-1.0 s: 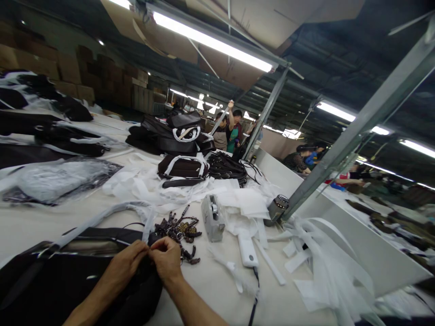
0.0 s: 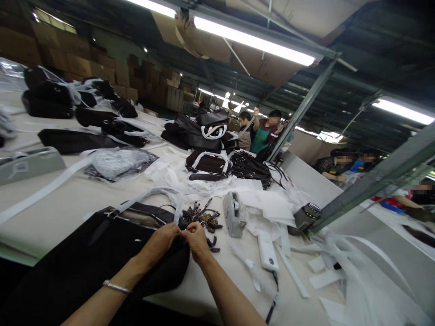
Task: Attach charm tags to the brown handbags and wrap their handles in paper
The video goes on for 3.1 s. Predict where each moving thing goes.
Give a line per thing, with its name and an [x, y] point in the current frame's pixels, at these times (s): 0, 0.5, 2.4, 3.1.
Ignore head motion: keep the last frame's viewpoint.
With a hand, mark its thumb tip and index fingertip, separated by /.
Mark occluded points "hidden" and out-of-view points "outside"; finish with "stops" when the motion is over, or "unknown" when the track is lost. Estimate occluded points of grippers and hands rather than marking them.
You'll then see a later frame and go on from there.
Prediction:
dark brown handbag with wrapped handles: [109, 258] [110, 259] [118, 259] [111, 265]
braided charm tag with metal ring: hidden [179, 238] [169, 245] [166, 258]
right hand: [182, 232]/[189, 227] [182, 232]/[188, 227] [176, 247]/[177, 243] [165, 246]/[170, 252]

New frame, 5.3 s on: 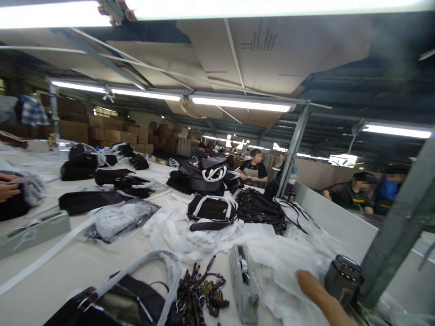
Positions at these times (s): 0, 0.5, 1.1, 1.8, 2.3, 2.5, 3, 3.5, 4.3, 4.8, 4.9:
white wrapping paper sheet: [289, 276] [277, 289] [242, 325] outside outside outside outside outside outside outside outside

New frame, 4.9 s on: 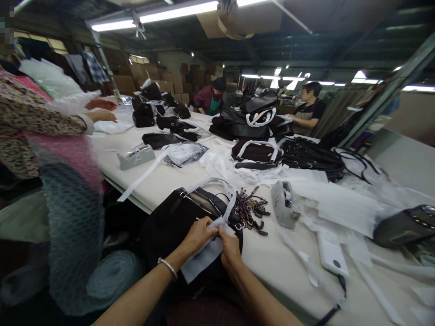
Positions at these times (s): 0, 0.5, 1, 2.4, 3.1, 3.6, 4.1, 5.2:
piece of clear tape: hidden hidden hidden hidden hidden [299, 211] [295, 223] [217, 223]
right hand: [219, 225]/[219, 225] [219, 239]/[219, 245] [223, 233]/[220, 235] [221, 222]/[220, 218] unknown

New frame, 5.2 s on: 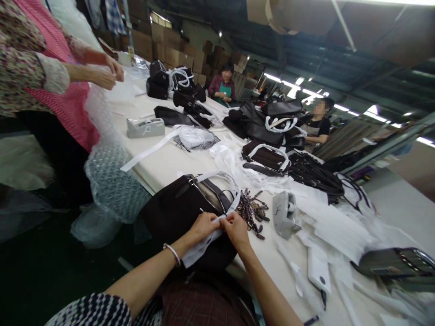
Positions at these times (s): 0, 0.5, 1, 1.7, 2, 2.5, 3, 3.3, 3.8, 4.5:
white wrapping paper sheet: [203, 242] [206, 236] [203, 237] [197, 248] [194, 251] [194, 244] [200, 237] [205, 228] [210, 217] [209, 222]
left hand: [220, 224]/[219, 226] [221, 224]/[220, 226] [221, 225]/[220, 225] [204, 234]/[204, 233] [201, 240]/[200, 240] [196, 242]/[201, 232] [199, 241]/[195, 241] [204, 229]/[204, 219] [210, 219]/[209, 215] [206, 226]/[203, 220]
right hand: [223, 219]/[227, 222] [231, 230]/[234, 224] [226, 224]/[214, 214] [218, 238]/[208, 230] [211, 244]/[209, 241] [204, 236]/[206, 233] [201, 231]/[206, 227] [210, 216]/[213, 218] [218, 201]/[219, 205] [299, 220]/[299, 224]

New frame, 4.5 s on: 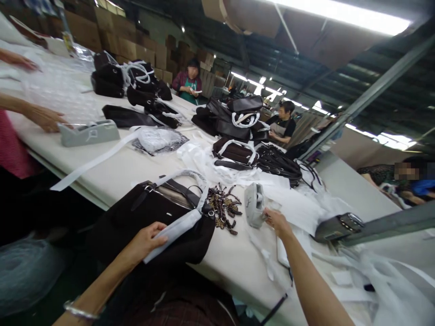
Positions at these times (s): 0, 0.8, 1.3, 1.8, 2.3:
white wrapping paper sheet: [174, 233] [171, 236] [174, 233] [159, 242] [162, 241]
piece of clear tape: hidden [265, 219] [222, 224] [166, 231] [168, 230]

